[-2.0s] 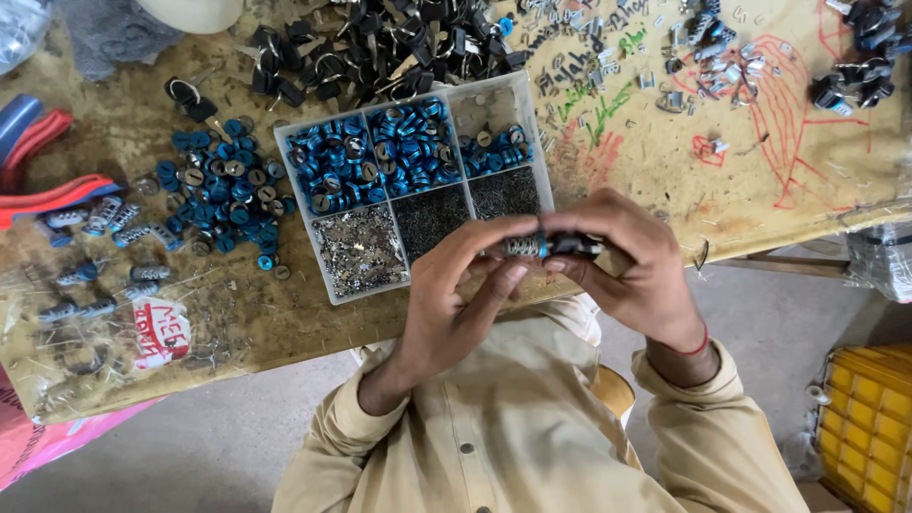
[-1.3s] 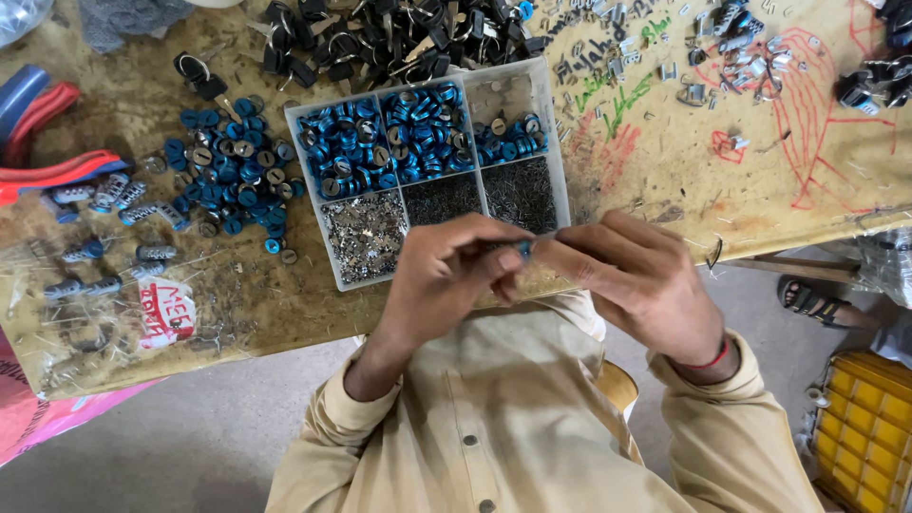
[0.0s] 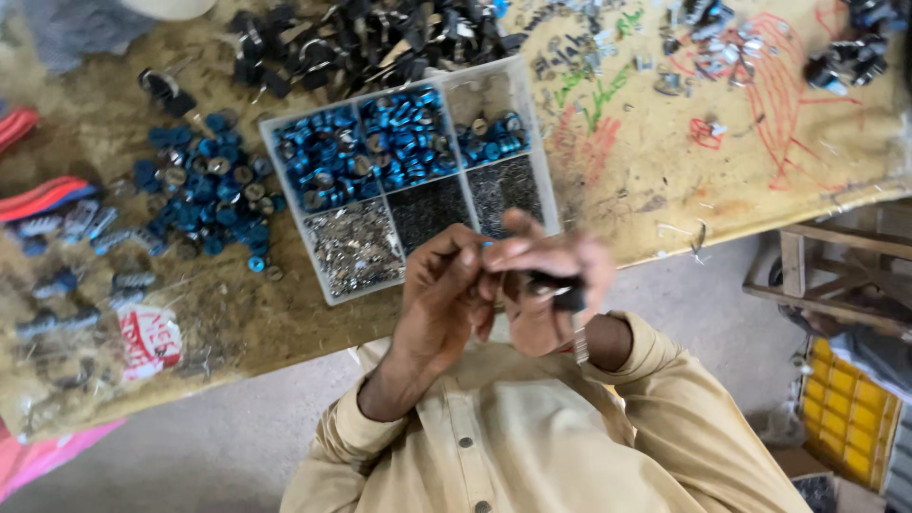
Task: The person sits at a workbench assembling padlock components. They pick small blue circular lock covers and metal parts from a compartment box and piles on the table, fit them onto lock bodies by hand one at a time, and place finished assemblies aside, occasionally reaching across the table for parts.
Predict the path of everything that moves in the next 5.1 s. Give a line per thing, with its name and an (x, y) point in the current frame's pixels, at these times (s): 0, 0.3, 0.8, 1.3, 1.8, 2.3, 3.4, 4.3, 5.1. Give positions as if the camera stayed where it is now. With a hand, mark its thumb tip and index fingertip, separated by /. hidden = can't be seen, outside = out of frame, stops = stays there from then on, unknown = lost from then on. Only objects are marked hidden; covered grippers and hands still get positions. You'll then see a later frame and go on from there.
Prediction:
silver lock cylinder: (508, 269) (512, 270) (517, 273) (440, 297) (361, 322) (242, 349) (223, 332) (188, 309) (391, 286)
black-headed keys on a ring: (559, 292) (551, 289) (625, 305) (524, 305) (428, 306) (336, 306) hidden (268, 147) (619, 52)
blue round lock cover: (489, 244) (500, 255) (519, 273) (442, 294) (362, 317) (245, 342) (216, 330) (196, 162) hidden
left hand: (471, 253)/(488, 260) (495, 275)/(511, 275) (526, 285)/(516, 265) (472, 314)/(478, 289) (364, 326)/(373, 302) (246, 351)/(247, 324) (230, 336)/(212, 314) (173, 327)/(197, 287) (377, 293)/(396, 277)
right hand: (545, 297)/(579, 229) (552, 301)/(533, 251) (638, 348)/(643, 289) (551, 339)/(563, 324) (496, 288)/(431, 277) (338, 326)/(241, 335) (288, 318)/(195, 316) (222, 169)/(209, 152) (563, 68)/(559, 58)

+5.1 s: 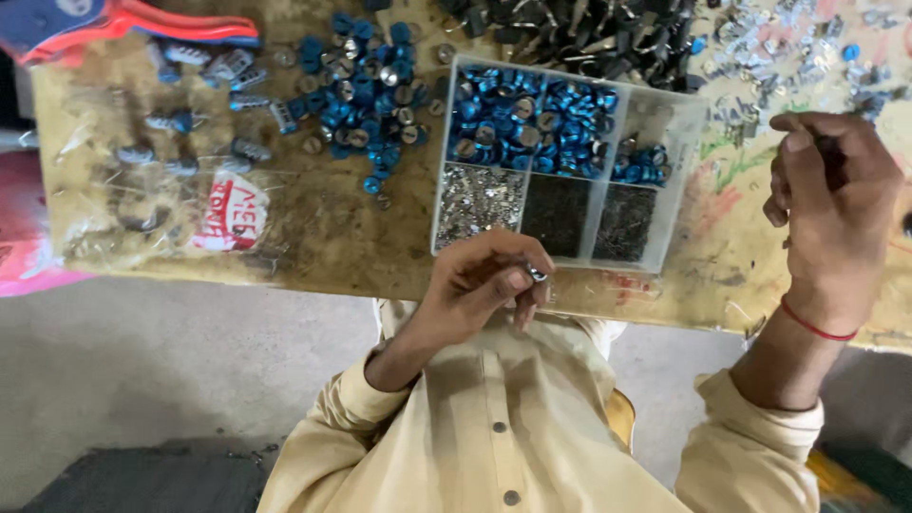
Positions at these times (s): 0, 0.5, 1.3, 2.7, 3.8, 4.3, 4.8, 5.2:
silver lock cylinder: (536, 274) (605, 288) hidden (642, 321) (622, 330) (610, 304) (599, 280) (589, 276)
black-headed keys on a ring: (826, 150) (794, 202) (794, 202) (794, 202) (794, 202) (794, 202) (794, 202) (797, 252)
blue round lock cover: hidden hidden hidden (655, 320) (623, 330) (612, 304) (601, 280) (591, 276)
left hand: (521, 275)/(541, 267) (585, 288)/(608, 275) (572, 280)/(584, 278) (628, 331)/(638, 330) (606, 333)/(621, 303) (597, 307)/(616, 290) (599, 281)/(613, 270) (589, 277)/(599, 267)
right hand: (780, 142)/(776, 132) (797, 221)/(817, 192) (662, 168)/(668, 158) (665, 330)/(659, 317) (659, 343)/(656, 316) (682, 342)/(679, 302) (752, 232)/(766, 201) (746, 213)/(748, 186)

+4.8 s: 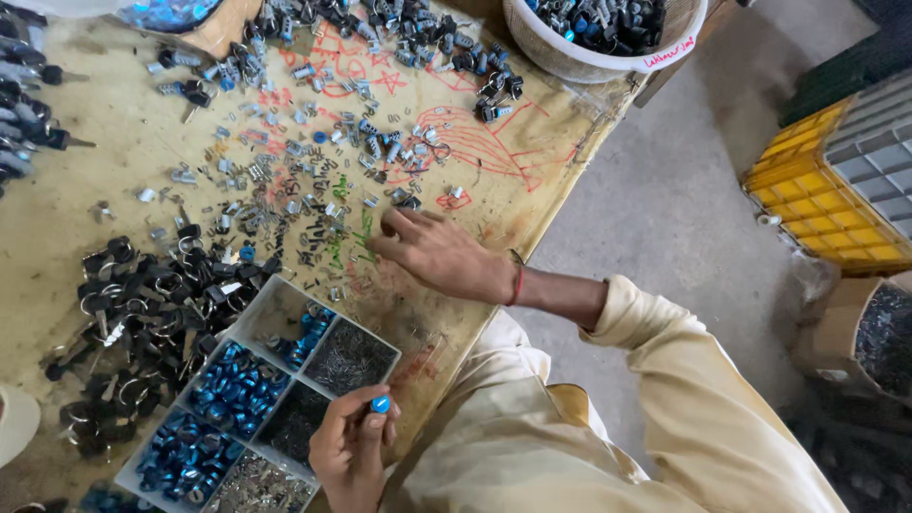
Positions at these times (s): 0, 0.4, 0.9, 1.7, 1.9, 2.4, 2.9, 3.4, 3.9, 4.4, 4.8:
silver lock cylinder: (379, 408) (370, 416) (375, 419) hidden hidden hidden hidden (381, 446) hidden hidden hidden
black-headed keys on a ring: (405, 202) (428, 234) (466, 288) (401, 400) hidden hidden hidden hidden hidden (415, 426) hidden
blue round lock cover: (380, 405) (372, 413) (376, 416) (401, 406) (408, 403) (399, 429) (390, 455) (382, 443) (384, 446) stops
left hand: (380, 408)/(378, 389) (369, 419)/(370, 399) (376, 419)/(378, 401) (394, 415)/(405, 404) (402, 411)/(413, 401) (389, 444)/(405, 430) (383, 458)/(401, 438) (375, 447)/(384, 434) (384, 424)/(392, 422) (414, 442)/(419, 434) (380, 453)/(388, 445)
right hand: (398, 264)/(373, 249) (401, 241)/(380, 233) (436, 301)/(419, 300) (418, 414)/(366, 408) (421, 414)/(365, 407) (413, 453)/(380, 425) (403, 462)/(373, 430) (395, 440)/(341, 418) (401, 424)/(347, 421) (425, 444)/(377, 448) (402, 454)/(371, 433)

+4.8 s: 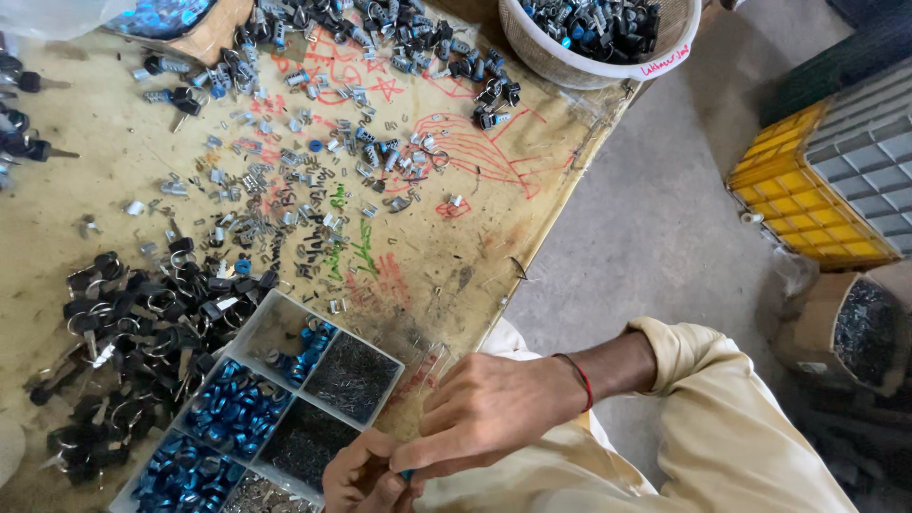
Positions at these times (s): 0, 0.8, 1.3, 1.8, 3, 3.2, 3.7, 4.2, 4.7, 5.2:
silver lock cylinder: hidden hidden hidden hidden (336, 459) (344, 456) outside hidden hidden hidden
black-headed keys on a ring: hidden hidden hidden hidden hidden (353, 448) (406, 499) hidden hidden hidden
blue round lock cover: (405, 475) (386, 476) hidden hidden (336, 458) (347, 453) outside hidden hidden hidden
left hand: (395, 474)/(401, 464) (383, 473)/(392, 449) (392, 461)/(398, 449) (391, 474)/(397, 464) (340, 465)/(336, 438) (344, 467)/(343, 445) (322, 452)/(329, 432) (326, 460)/(311, 435) (350, 448)/(318, 422) (360, 449)/(340, 419)
right hand: (427, 483)/(396, 463) (400, 473)/(370, 455) (394, 452)/(344, 446) (399, 472)/(349, 472) (371, 456)/(332, 453) (373, 460)/(341, 445) outside (207, 385)/(191, 388) (397, 119)/(392, 108) (458, 49)/(463, 44)

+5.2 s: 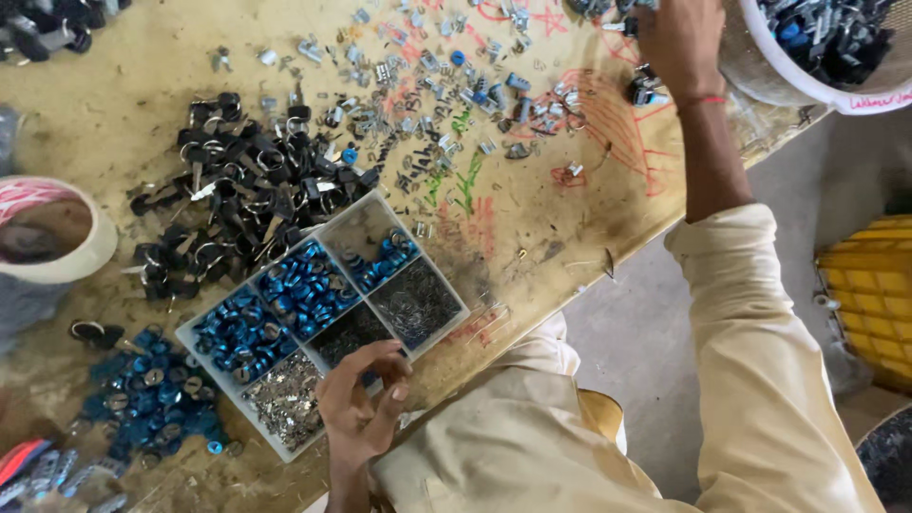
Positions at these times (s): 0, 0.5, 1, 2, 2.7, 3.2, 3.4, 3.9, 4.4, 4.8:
silver lock cylinder: hidden hidden (519, 206) (395, 394) (387, 398) (417, 381) (425, 376) (444, 357) (421, 364) (428, 364)
black-headed keys on a ring: hidden (641, 23) (558, 168) (436, 379) (442, 365) (485, 333) (503, 320) (553, 284) (509, 309) (506, 319)
blue round lock cover: hidden hidden (522, 192) (413, 390) (404, 389) (424, 378) (430, 375) (447, 353) (424, 360) (431, 362)
left hand: (400, 377)/(392, 343) (408, 379)/(405, 350) (382, 350)/(369, 315) (407, 401)/(391, 374) (391, 405)/(375, 393) (428, 387)/(436, 375) (423, 383)/(431, 370) (430, 362)/(457, 345) (416, 365)/(432, 347) (424, 372)/(439, 354)
right hand: (641, 8)/(649, 5) (650, 22)/outside (524, 175)/(524, 173) (437, 390)/(421, 369) (431, 386)/(408, 358) (474, 411)/(432, 391) (505, 404)/(454, 382) (538, 304)/(547, 252) (489, 327)/(485, 288) (516, 331)/(478, 304)

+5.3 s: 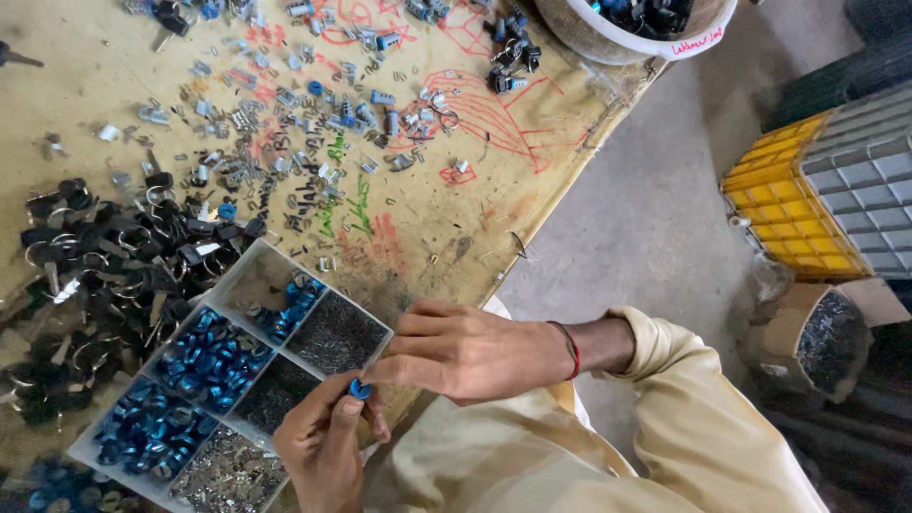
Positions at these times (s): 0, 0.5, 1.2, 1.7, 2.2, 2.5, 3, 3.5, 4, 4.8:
silver lock cylinder: (358, 390) hidden hidden hidden outside outside (262, 479) (303, 409) (314, 410) hidden
black-headed keys on a ring: hidden hidden hidden hidden hidden outside (173, 407) (286, 308) (370, 235) hidden
left hand: (355, 395)/(363, 374) (329, 432)/(336, 411) (223, 503)/(220, 474) outside outside outside (263, 483)/(280, 448) (292, 414)/(302, 399) (308, 411)/(318, 400) (306, 420)/(311, 411)
right hand: (415, 386)/(372, 374) (370, 428)/(345, 410) outside outside outside outside (294, 484)/(242, 490) (391, 236)/(394, 202) (348, 196)/(336, 194) (239, 289)/(230, 284)

